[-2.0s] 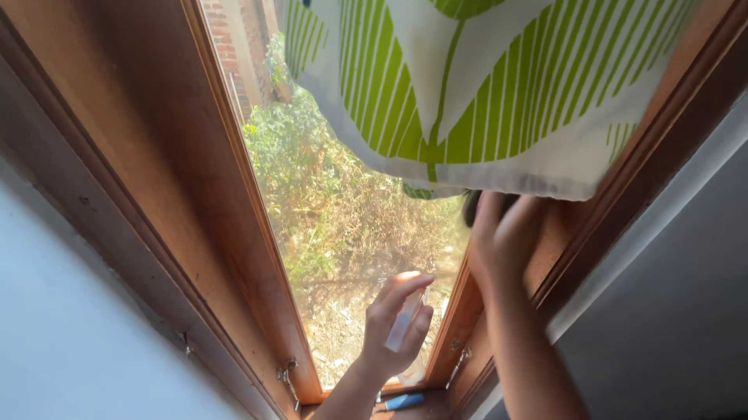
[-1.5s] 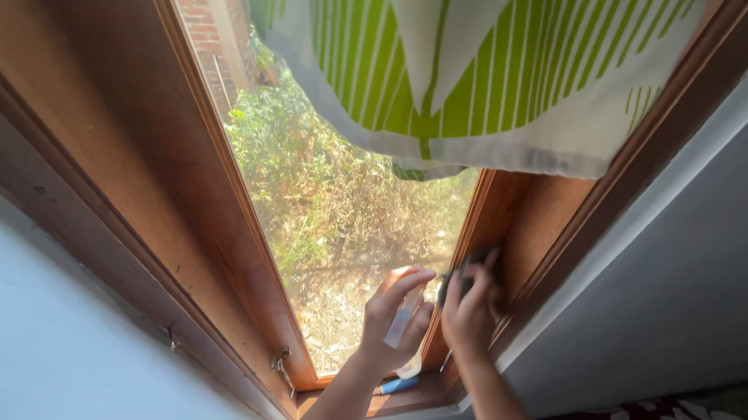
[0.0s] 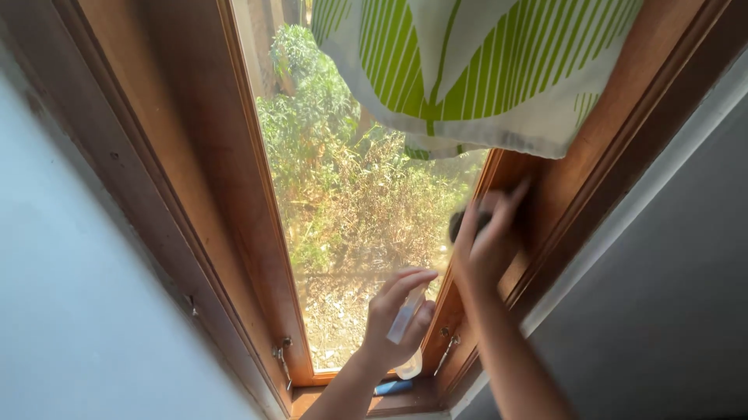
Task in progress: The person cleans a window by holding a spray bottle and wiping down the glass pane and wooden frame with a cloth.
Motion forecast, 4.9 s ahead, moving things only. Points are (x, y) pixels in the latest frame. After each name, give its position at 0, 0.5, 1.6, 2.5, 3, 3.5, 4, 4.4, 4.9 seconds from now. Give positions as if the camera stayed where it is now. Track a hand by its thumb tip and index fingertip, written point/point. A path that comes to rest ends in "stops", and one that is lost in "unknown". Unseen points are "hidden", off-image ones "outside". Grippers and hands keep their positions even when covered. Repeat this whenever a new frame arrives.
clear plastic spray bottle: (404, 330) (411, 314) (405, 331) (389, 340) (397, 344) (400, 348) (392, 367) (389, 362) (370, 366)
dark cleaning cloth: (471, 223) (486, 202) (457, 258) (513, 190) (454, 290) (449, 300) (446, 308) (501, 208) (434, 322)
left hand: (428, 303)/(431, 273) (434, 286)/(437, 259) (431, 308)/(437, 282) (410, 315)/(417, 287) (418, 321)/(426, 293) (419, 324)/(426, 297) (415, 340)/(421, 311) (408, 335)/(416, 308) (389, 337)/(392, 312)
right hand: (472, 210)/(511, 191) (483, 190)/(508, 179) (433, 265)/(448, 260) (508, 213)/(516, 203) (447, 313)/(451, 303) (557, 131)/(555, 140) (437, 326)/(438, 323) (496, 233)/(508, 207) (423, 336)/(431, 319)

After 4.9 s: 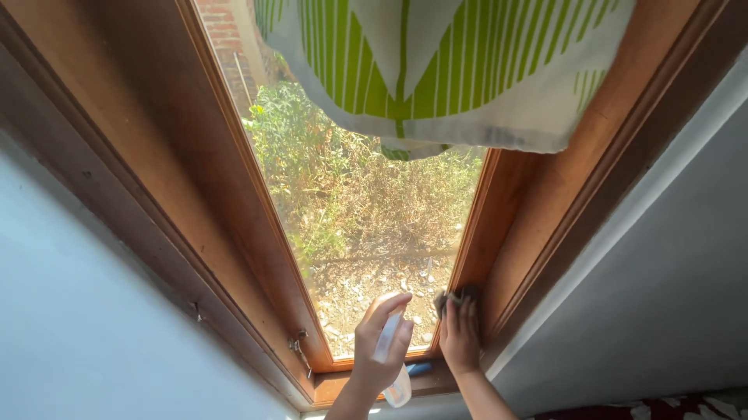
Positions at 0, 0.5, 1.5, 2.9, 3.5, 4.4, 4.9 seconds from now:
clear plastic spray bottle: (390, 354) (391, 339) (391, 324) (367, 309) (363, 302) (253, 359) (244, 358)
dark cleaning cloth: (453, 301) (471, 204) (481, 175) (442, 282) (451, 191) (123, 90) (290, 288)
left hand: (407, 323)/(408, 297) (410, 312)/(411, 286) (413, 301)/(418, 276) (390, 288)/(393, 262) (385, 279)/(388, 255) (260, 324)/(247, 300) (249, 328)/(233, 304)
right hand: (443, 316)/(450, 298) (458, 223)/(463, 202) (484, 185)/(497, 168) (431, 295)/(445, 282) (454, 193)/(474, 165) (172, 86)/(125, 52) (280, 331)/(275, 304)

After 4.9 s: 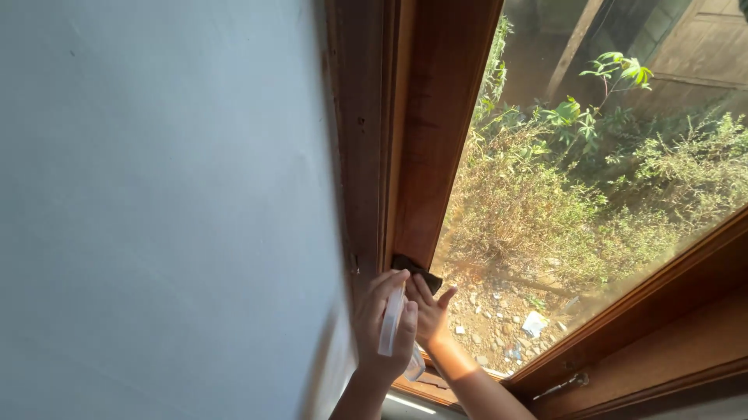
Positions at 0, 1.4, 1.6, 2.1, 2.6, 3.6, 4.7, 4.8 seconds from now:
clear plastic spray bottle: (396, 331) (395, 333) (397, 332) (399, 325) (402, 340) (406, 353) (397, 348) (398, 348)
dark cleaning cloth: (417, 273) (424, 256) (441, 172) (419, 272) (423, 265) (428, 302) (416, 316) (419, 304)
left hand: (409, 305)/(403, 276) (408, 305)/(403, 277) (411, 304)/(407, 278) (410, 302)/(406, 274) (412, 315)/(410, 285) (418, 327)/(416, 296) (407, 321)/(403, 292) (409, 322)/(405, 293)
right hand: (393, 308)/(398, 281) (414, 271)/(412, 250) (441, 185)/(430, 154) (401, 300)/(404, 279) (411, 284)/(415, 261) (404, 320)/(401, 301) (408, 343)/(398, 325) (408, 327)/(403, 309)

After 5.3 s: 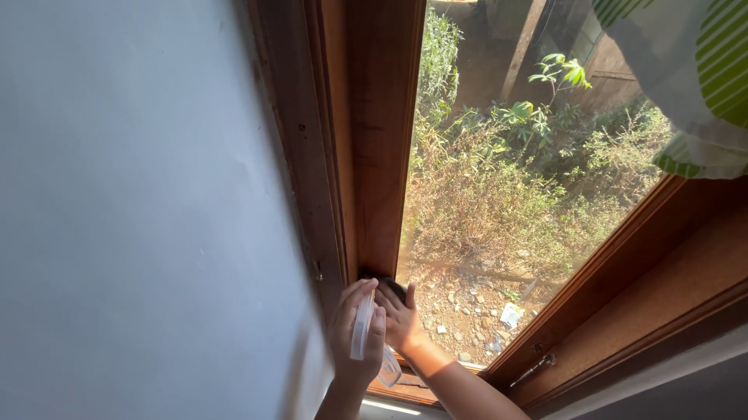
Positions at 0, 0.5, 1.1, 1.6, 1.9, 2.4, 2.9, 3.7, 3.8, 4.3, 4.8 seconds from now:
clear plastic spray bottle: (370, 337) (369, 332) (366, 325) (367, 324) (366, 324) (375, 332) (392, 338) (393, 339) (391, 340) (387, 332) (384, 334)
dark cleaning cloth: (389, 289) (403, 286) (396, 312) (386, 222) (390, 280) (475, 332) (406, 253) (485, 239) (418, 260) (548, 246) (432, 301)
left hand: (377, 310)/(372, 283) (376, 302)/(371, 277) (373, 298)/(366, 275) (376, 300)/(368, 276) (374, 299)/(366, 275) (384, 306)/(380, 281) (402, 314)/(398, 287) (405, 318)/(404, 292) (402, 317)/(401, 292) (398, 310)/(396, 286) (398, 311)/(394, 286)
right hand: (367, 317)/(365, 295) (394, 302)/(379, 290) (387, 337)/(376, 322) (380, 246)/(373, 225) (371, 308)/(369, 290) (485, 334)/(478, 327) (409, 267)/(403, 244) (463, 245)/(470, 234) (417, 276)/(415, 262) (522, 260)/(554, 245) (437, 313)/(433, 303)

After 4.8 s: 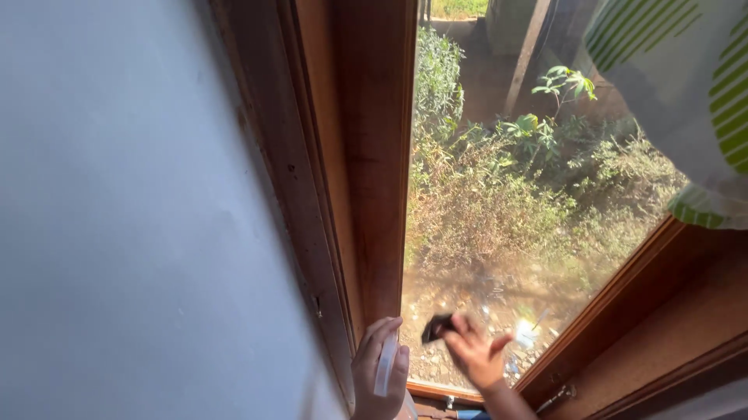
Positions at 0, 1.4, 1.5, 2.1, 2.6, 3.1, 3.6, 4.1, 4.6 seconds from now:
clear plastic spray bottle: (389, 375) (402, 377) (403, 376) (408, 376) (398, 378) (407, 388) (424, 411) outside (428, 419)
dark cleaning cloth: (441, 328) (525, 328) (514, 340) (571, 272) (538, 301) (416, 271) (549, 327) (430, 326) (584, 284)
left hand: (402, 348)/(397, 321) (414, 350)/(411, 326) (414, 350)/(410, 325) (418, 353)/(416, 327) (409, 353)/(405, 325) (415, 363)/(412, 336) (440, 384)/(437, 357) (451, 400)/(447, 371) (447, 395)/(443, 365)
right hand: (447, 340)/(442, 330) (511, 336)/(525, 332) (504, 348)/(517, 340) (528, 288)/(581, 273) (522, 302)/(544, 283) (399, 287)/(406, 259) (536, 330)/(555, 315) (438, 343)/(426, 321) (566, 296)/(596, 273)

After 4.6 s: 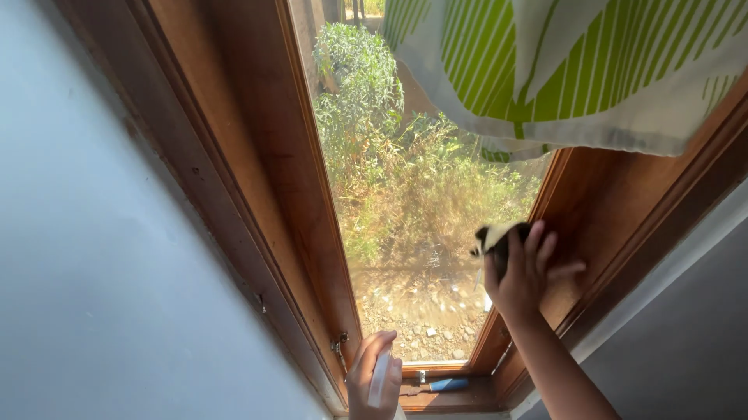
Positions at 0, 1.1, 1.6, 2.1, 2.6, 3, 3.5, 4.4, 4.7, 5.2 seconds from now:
clear plastic spray bottle: (381, 383) (394, 374) (367, 392) (369, 393) (404, 384) (388, 377) (380, 366) (363, 347) (368, 345) (390, 358)
dark cleaning cloth: (504, 243) (462, 313) (379, 301) (407, 350) (465, 311) (453, 293) (447, 365) hidden hidden hidden
left hand: (395, 359)/(391, 334) (405, 347)/(402, 324) (373, 367)/(368, 342) (377, 370)/(369, 346) (416, 358)/(416, 333) (402, 350)/(401, 328) (392, 341)/(388, 319) (375, 335)/(371, 318) (381, 331)/(377, 312) (405, 347)/(402, 325)
right hand: (491, 256)/(511, 232) (473, 312)/(455, 302) (395, 300)/(374, 292) (427, 365)/(397, 355) (483, 318)/(474, 304) (462, 294)/(461, 292) (455, 370)/(431, 353) (379, 347)/(359, 352) (405, 374)/(384, 359) (441, 370)/(419, 352)

